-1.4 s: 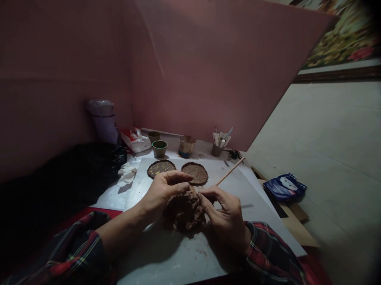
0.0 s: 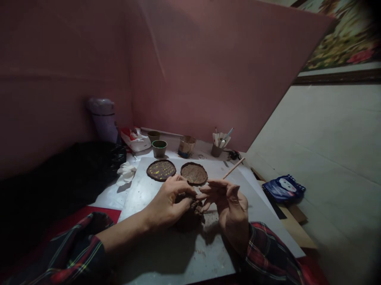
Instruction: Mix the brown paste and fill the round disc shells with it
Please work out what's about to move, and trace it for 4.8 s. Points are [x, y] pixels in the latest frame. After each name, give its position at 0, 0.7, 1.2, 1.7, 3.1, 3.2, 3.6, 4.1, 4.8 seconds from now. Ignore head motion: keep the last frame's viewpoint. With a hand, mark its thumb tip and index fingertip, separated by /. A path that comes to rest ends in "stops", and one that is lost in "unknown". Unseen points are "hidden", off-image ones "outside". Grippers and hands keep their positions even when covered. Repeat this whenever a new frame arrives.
left hand: [192, 198]/[199, 201] [189, 197]/[188, 201] [191, 201]/[197, 203] [190, 196]/[197, 201] [190, 186]/[189, 191] [188, 187]/[191, 187] [188, 189]/[191, 190] [188, 184]/[189, 187] [191, 188]/[190, 192]
right hand: [235, 185]/[211, 183] [226, 191]/[207, 190] [205, 198]/[202, 192] [204, 199]/[201, 195] [202, 200]/[205, 207] [200, 201]/[206, 208] [198, 202]/[203, 211] [206, 195]/[204, 206] [202, 193]/[204, 199]

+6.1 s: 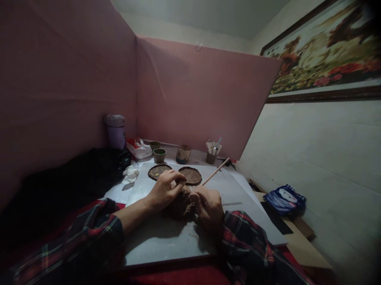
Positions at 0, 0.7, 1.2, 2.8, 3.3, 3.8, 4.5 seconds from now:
long wooden stick: [212, 176] [212, 176] [212, 176] [209, 178] [214, 177] [219, 178] [232, 181]
left hand: [184, 182]/[187, 183] [184, 180]/[184, 183] [185, 180]/[184, 184] [182, 177]/[182, 186] [181, 175]/[180, 185] [175, 165]/[175, 179] [175, 166]/[176, 179]
right hand: [193, 194]/[190, 203] [192, 195]/[190, 202] [193, 194]/[191, 202] [214, 170]/[214, 170] [201, 181]/[198, 190] [201, 182]/[199, 192] [214, 179]/[207, 187]

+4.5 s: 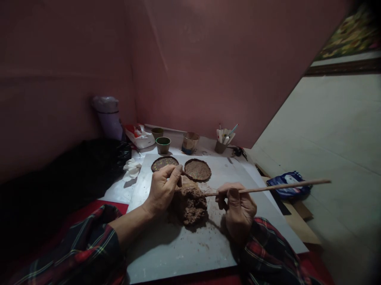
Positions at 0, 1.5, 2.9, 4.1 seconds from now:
long wooden stick: [256, 190] [253, 199] [248, 191] [237, 184]
right hand: [233, 188]/[222, 196] [216, 196]/[207, 201] [227, 192]/[218, 202] [212, 194]/[209, 207]

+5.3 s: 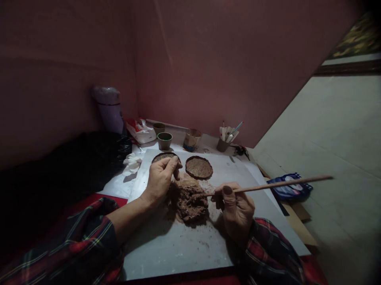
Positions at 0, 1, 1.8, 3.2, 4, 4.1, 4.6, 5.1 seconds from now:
long wooden stick: [259, 188] [256, 197] [251, 192] [258, 205] [249, 186] [250, 189] [259, 236] [272, 204]
right hand: [227, 188]/[217, 197] [217, 196]/[210, 208] [213, 193]/[206, 201] [216, 203]/[207, 214] [214, 200]/[210, 213] [214, 199]/[211, 209] [205, 208]/[208, 223] [239, 182]/[226, 204]

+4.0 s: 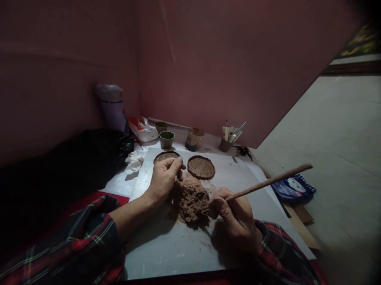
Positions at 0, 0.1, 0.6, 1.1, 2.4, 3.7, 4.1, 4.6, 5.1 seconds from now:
long wooden stick: [255, 188] [256, 190] [265, 239] [279, 207] [244, 187] [251, 189] [240, 176] [256, 184] [242, 181]
left hand: [183, 158]/[185, 170] [183, 158]/[185, 171] [184, 159]/[185, 170] [183, 158]/[186, 170] [183, 158]/[185, 170] [181, 161]/[180, 160] stops
right hand: [218, 201]/[213, 213] [218, 200]/[214, 209] [208, 208]/[211, 223] [244, 183]/[229, 205] [211, 180]/[217, 192] [218, 184]/[227, 198] [222, 177]/[222, 189] [232, 176]/[234, 196] [217, 182]/[214, 189]

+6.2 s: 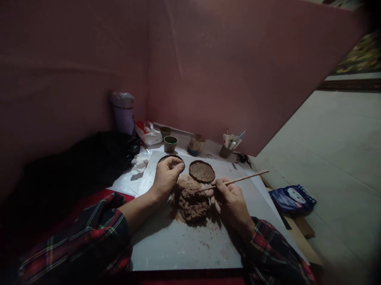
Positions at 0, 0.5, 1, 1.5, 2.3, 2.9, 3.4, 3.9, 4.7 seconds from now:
long wooden stick: [232, 181] [231, 178] [231, 180] [240, 183] [260, 191] [239, 186] [251, 197] [248, 195] [247, 195]
right hand: [218, 179]/[215, 184] [217, 179]/[219, 186] [216, 179]/[220, 188] [218, 183]/[218, 187] [236, 180]/[235, 197] [219, 182]/[219, 192] [229, 189]/[226, 195] [226, 188]/[224, 193] [221, 190]/[219, 194]

